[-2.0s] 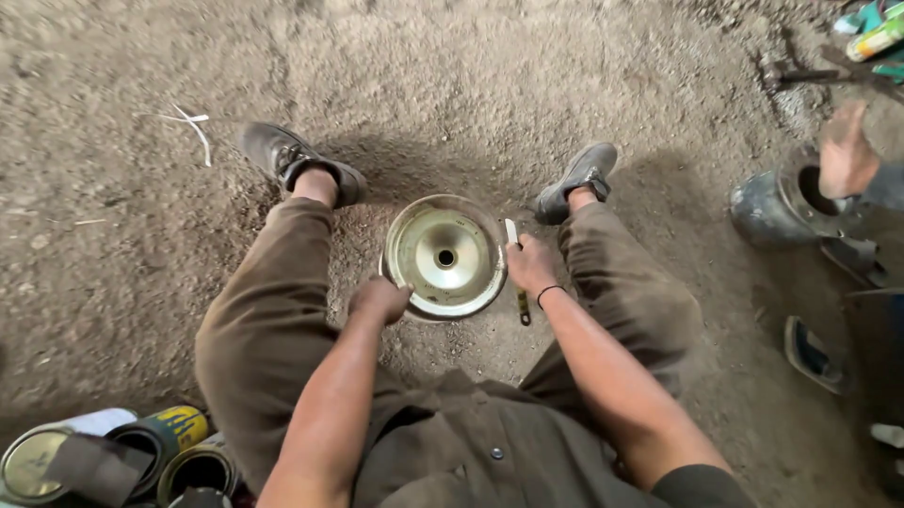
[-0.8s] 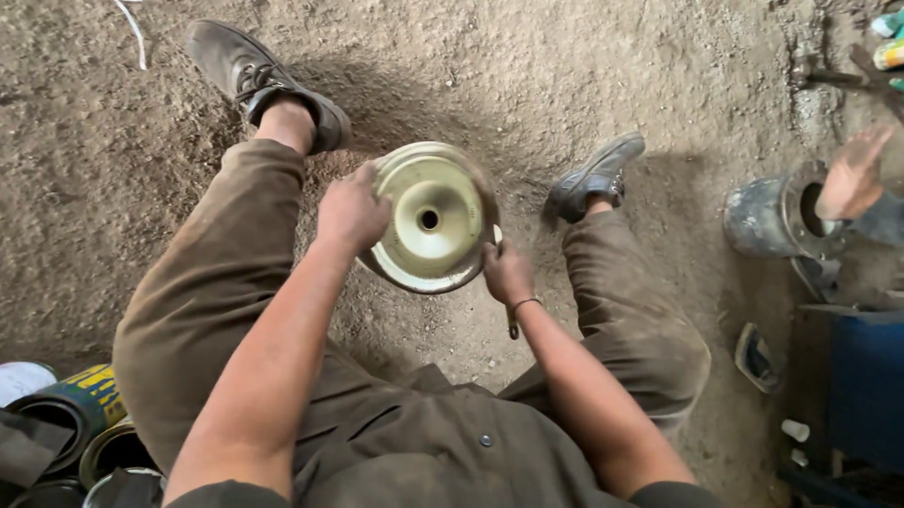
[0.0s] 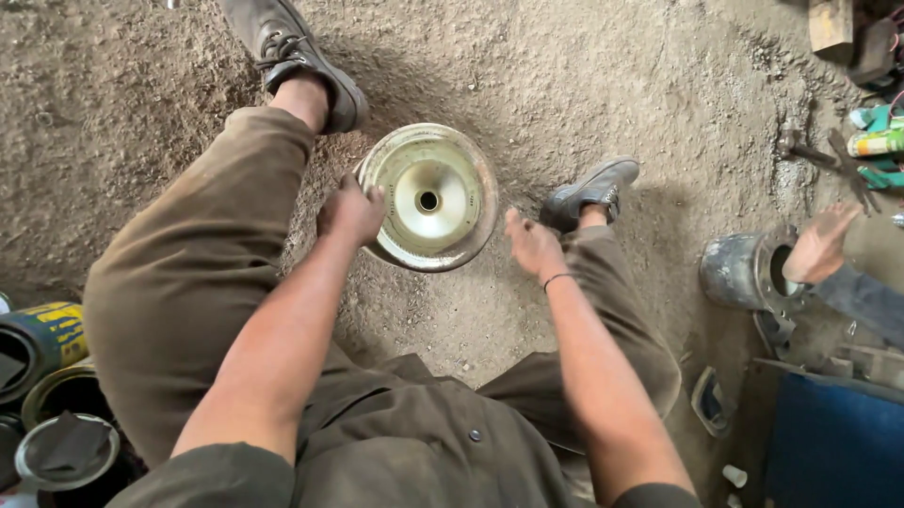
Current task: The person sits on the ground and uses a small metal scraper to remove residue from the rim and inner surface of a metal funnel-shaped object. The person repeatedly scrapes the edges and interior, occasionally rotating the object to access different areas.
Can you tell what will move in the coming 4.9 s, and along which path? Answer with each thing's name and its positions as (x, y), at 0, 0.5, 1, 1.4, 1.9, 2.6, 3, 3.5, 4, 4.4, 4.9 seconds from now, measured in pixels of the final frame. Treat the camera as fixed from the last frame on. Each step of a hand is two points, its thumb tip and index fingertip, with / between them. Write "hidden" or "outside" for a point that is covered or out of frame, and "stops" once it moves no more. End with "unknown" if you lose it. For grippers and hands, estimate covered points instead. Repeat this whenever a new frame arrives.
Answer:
round metal vessel with funnel-shaped top: (428, 200) (402, 186) (408, 183) (406, 182) (412, 210) (410, 207) (407, 205) stops
flat metal scraper: (530, 250) (467, 279) (479, 297) (502, 244) (478, 300) (493, 266) (479, 280) (467, 286) (471, 305) (504, 222) (505, 229)
left hand: (373, 191)/(351, 177) (353, 152)/(336, 146) (355, 157)/(329, 144) (353, 153)/(327, 137) (369, 165)/(355, 151) (358, 172)/(337, 162) (356, 172)/(332, 171) stops
right hand: (508, 209)/(507, 232) (443, 240)/(443, 260) (455, 274)/(460, 300) (487, 203)/(488, 212) (460, 250)/(463, 264) (477, 244)/(484, 246) (467, 258)/(471, 261) (453, 265)/(457, 266) (452, 266)/(451, 283) (490, 210)/(491, 212) (488, 222)/(491, 227)

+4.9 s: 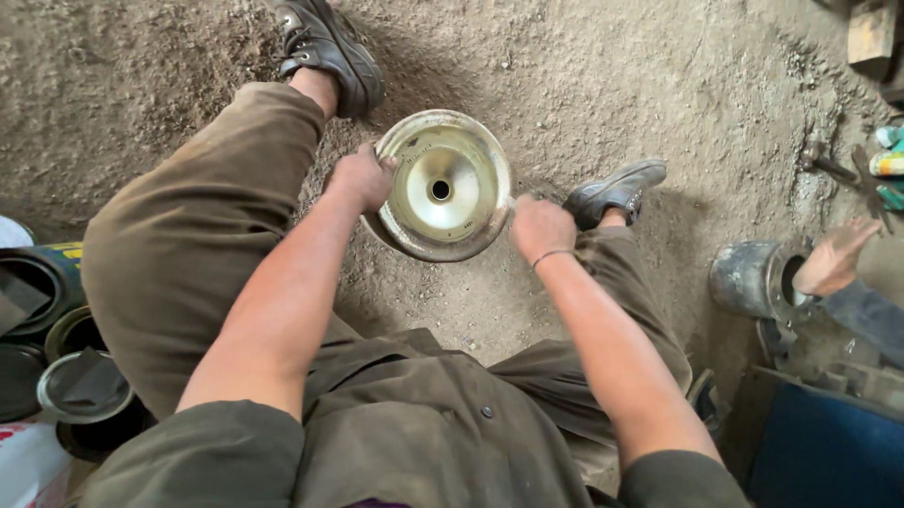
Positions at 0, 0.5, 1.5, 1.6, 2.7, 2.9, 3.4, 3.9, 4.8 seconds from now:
flat metal scraper: (538, 226) (509, 261) (543, 243) (535, 241) (491, 277) (507, 264) (471, 281) (461, 280) (476, 278)
right hand: (523, 217)/(524, 222) (502, 246)/(503, 247) (512, 232)/(514, 236) (513, 223)/(518, 228) (474, 262)/(481, 273) (485, 255)/(489, 259) (465, 270)/(468, 270) (452, 276)/(450, 276) (462, 278)/(465, 278)

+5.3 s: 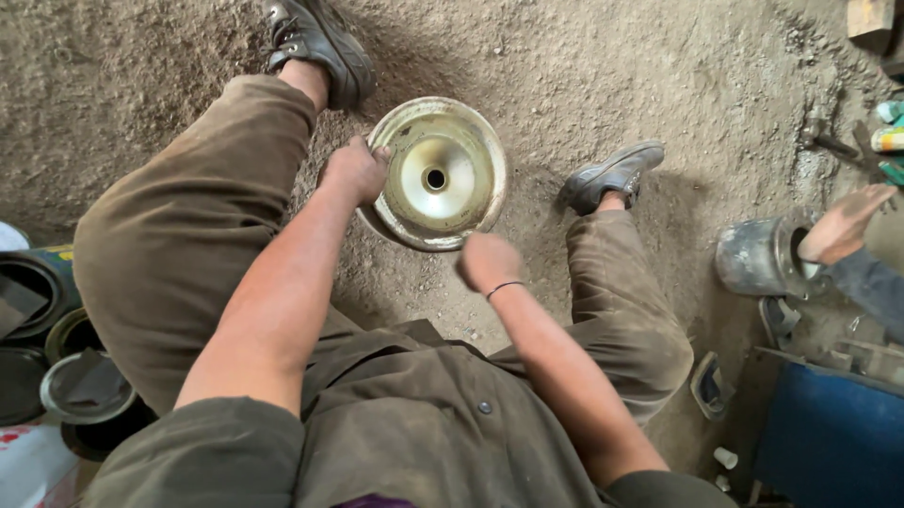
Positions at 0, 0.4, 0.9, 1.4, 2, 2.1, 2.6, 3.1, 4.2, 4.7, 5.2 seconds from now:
flat metal scraper: (484, 261) (498, 252) (504, 254) (519, 236) (515, 241) (507, 251) (520, 244) (524, 230) (532, 224) stops
right hand: (474, 259)/(476, 258) (479, 250)/(476, 244) (493, 242)/(495, 247) (503, 234)/(504, 233) (504, 231)/(505, 231) (500, 239)/(500, 237) (508, 227)/(509, 230) (513, 224)/(514, 225) (516, 213)/(516, 215) (516, 214)/(516, 218) (515, 222)/(516, 223)

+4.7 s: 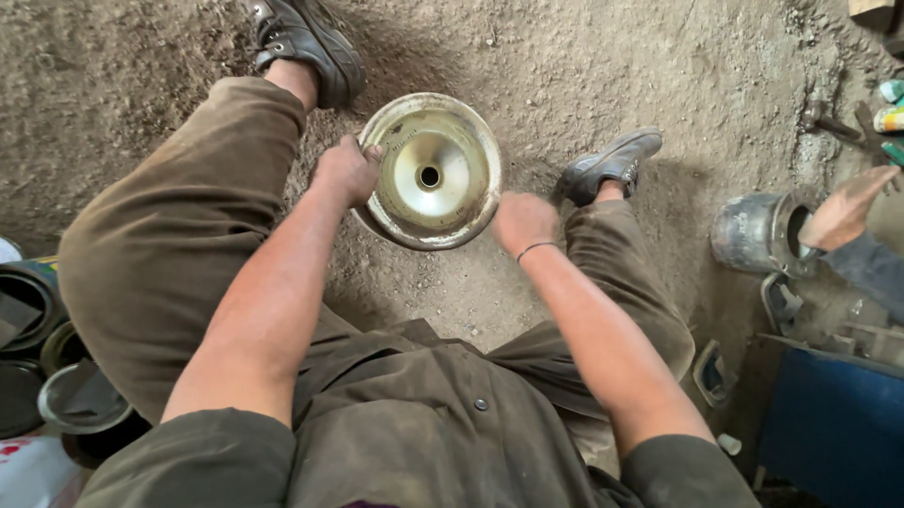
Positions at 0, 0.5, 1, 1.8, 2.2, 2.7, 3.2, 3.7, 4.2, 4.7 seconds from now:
flat metal scraper: (521, 220) (524, 220) (526, 221) (541, 193) (529, 241) (507, 256) (481, 272) (470, 253) (485, 221) (493, 195)
left hand: (375, 146)/(350, 148) (374, 147)/(350, 148) (377, 148)/(350, 150) (379, 149)/(351, 151) (380, 148)/(354, 146) (376, 151)/(352, 149) (372, 149)/(345, 147) (422, 182)/(419, 158) (470, 207)/(453, 213) (490, 178)/(474, 180)
right hand: (506, 208)/(507, 212) (506, 216)/(507, 217) (509, 219)/(503, 216) (517, 182)/(516, 184) (507, 229)/(513, 232) (495, 239)/(498, 242) (466, 256)/(465, 251) (465, 257)/(463, 256) (490, 229)/(492, 234) (498, 202)/(497, 211)

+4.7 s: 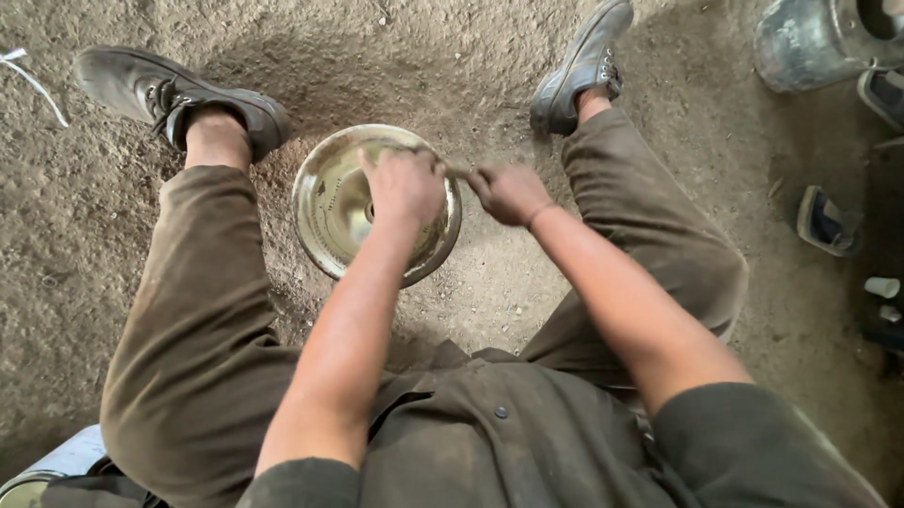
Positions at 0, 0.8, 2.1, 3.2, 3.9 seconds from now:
flat metal scraper: (458, 172) (462, 198) (458, 209) (422, 270) (418, 267)
left hand: (442, 161)/(430, 169) (437, 189)/(420, 196) (426, 211)/(424, 216) (398, 267)/(383, 269) (385, 262)/(371, 267)
right hand: (467, 176)/(475, 182) (468, 199)/(484, 205) (467, 217)/(481, 220) (426, 277)/(442, 280) (428, 278)/(437, 279)

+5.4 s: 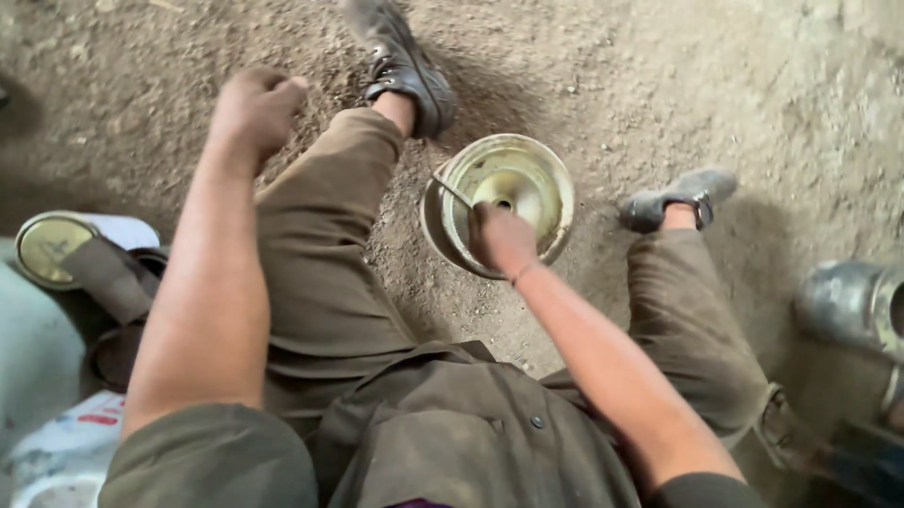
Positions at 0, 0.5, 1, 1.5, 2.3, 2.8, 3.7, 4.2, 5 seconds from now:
round metal vessel with funnel-shaped top: (501, 207) (501, 207) (502, 206) (502, 206) (505, 207) (501, 211) (529, 243) stops
flat metal scraper: (472, 206) (489, 252) (482, 270) (489, 244) (499, 204) (480, 208) (533, 249) (529, 235) (525, 280)
left hand: (303, 81)/(298, 94) (318, 97)/(307, 104) (325, 105)/(316, 112) (331, 104)/(323, 118) (436, 219)/(425, 217) (442, 244)/(422, 242) (461, 177)/(451, 170) (525, 249)/(536, 220) (513, 281)/(525, 240)
right hand: (471, 214)/(479, 219) (467, 253)/(482, 251) (486, 275)/(492, 275) (487, 264)/(484, 263) (495, 212)/(507, 205) (476, 217)/(490, 211) (531, 252)/(533, 251) (534, 246)/(537, 230) (534, 272)/(529, 260)

